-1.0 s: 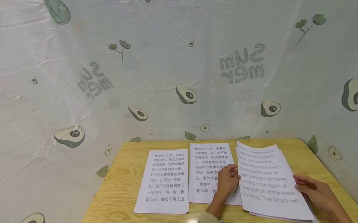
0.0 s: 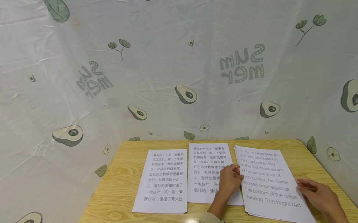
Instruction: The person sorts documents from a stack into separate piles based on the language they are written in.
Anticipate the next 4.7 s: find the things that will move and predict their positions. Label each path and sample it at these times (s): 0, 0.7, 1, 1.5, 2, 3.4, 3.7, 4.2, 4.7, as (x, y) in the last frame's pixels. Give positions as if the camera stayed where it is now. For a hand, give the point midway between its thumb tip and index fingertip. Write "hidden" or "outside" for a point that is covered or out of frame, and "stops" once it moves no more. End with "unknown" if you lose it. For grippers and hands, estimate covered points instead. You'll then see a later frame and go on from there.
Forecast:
left hand: (245, 171) (223, 167) (212, 165) (196, 164) (192, 164) (195, 167) stops
right hand: (301, 185) (266, 173) (253, 171) (241, 171) (240, 171) (238, 174) (237, 174) (237, 173) (239, 172)

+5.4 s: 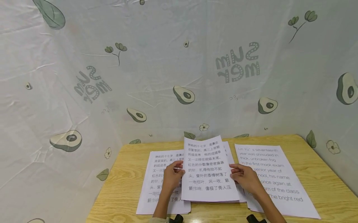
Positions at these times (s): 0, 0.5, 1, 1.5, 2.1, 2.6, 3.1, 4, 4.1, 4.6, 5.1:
white sheet with Chinese text: (206, 168) (192, 171) (181, 174) (172, 177) (167, 179) stops
left hand: (187, 167) (174, 169) (163, 171) (155, 173) (148, 176) (148, 176) (148, 175) (171, 166) (174, 166) (187, 163) (194, 163)
right hand: (233, 171) (218, 173) (206, 175) (196, 178) (191, 180) (192, 180) (194, 180) (213, 171) (216, 171) (229, 168) (240, 168)

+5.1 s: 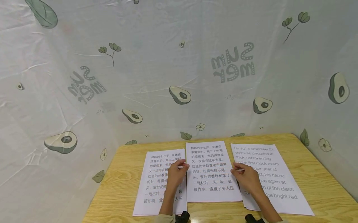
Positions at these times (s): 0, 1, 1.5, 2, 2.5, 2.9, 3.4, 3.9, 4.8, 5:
white sheet with Chinese text: (210, 170) (210, 171) (211, 169) (212, 168) (210, 167) (202, 167) (186, 170) (173, 174) (164, 178) (164, 179)
left hand: (191, 163) (194, 170) (194, 165) (194, 165) (191, 165) (183, 166) (167, 168) (155, 171) (146, 175) (146, 175)
right hand: (235, 167) (234, 170) (234, 168) (233, 168) (235, 166) (227, 165) (211, 169) (197, 173) (187, 178) (187, 178)

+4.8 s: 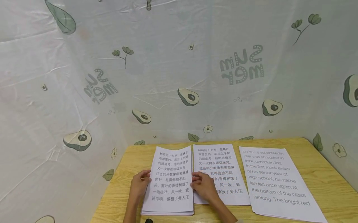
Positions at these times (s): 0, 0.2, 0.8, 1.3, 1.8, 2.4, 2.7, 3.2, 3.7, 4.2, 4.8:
left hand: (154, 175) (154, 175) (152, 174) (161, 170) (182, 167) (197, 164) (198, 164) (197, 166) (199, 167) (200, 166) (196, 164)
right hand: (194, 180) (194, 180) (197, 180) (212, 176) (231, 171) (243, 169) (244, 170) (243, 171) (242, 171) (242, 170) (240, 167)

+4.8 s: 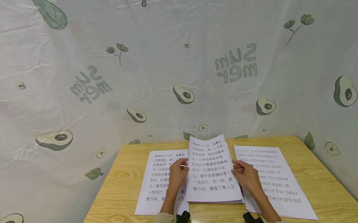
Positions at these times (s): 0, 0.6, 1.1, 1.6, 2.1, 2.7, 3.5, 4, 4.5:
white sheet with Chinese text: (211, 168) (193, 170) (178, 176) (171, 179) (167, 179) stops
left hand: (191, 164) (174, 165) (160, 172) (153, 173) (149, 174) (149, 173) (162, 167) (181, 165) (192, 164)
right hand: (235, 166) (218, 169) (203, 175) (195, 177) (191, 178) (191, 178) (208, 173) (226, 170) (237, 168)

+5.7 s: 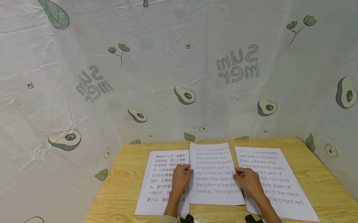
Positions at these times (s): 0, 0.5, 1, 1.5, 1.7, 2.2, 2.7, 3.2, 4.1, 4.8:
white sheet with English text: (214, 172) (216, 170) (219, 169) (228, 170) (233, 171) (249, 174) (263, 177) (271, 180) stops
left hand: (195, 168) (198, 167) (199, 165) (207, 166) (211, 166) (225, 168) (238, 171) (246, 171) (237, 168) (205, 165)
right hand: (238, 171) (238, 168) (243, 167) (255, 169) (261, 170) (278, 173) (292, 176) (300, 178) (293, 175) (253, 170)

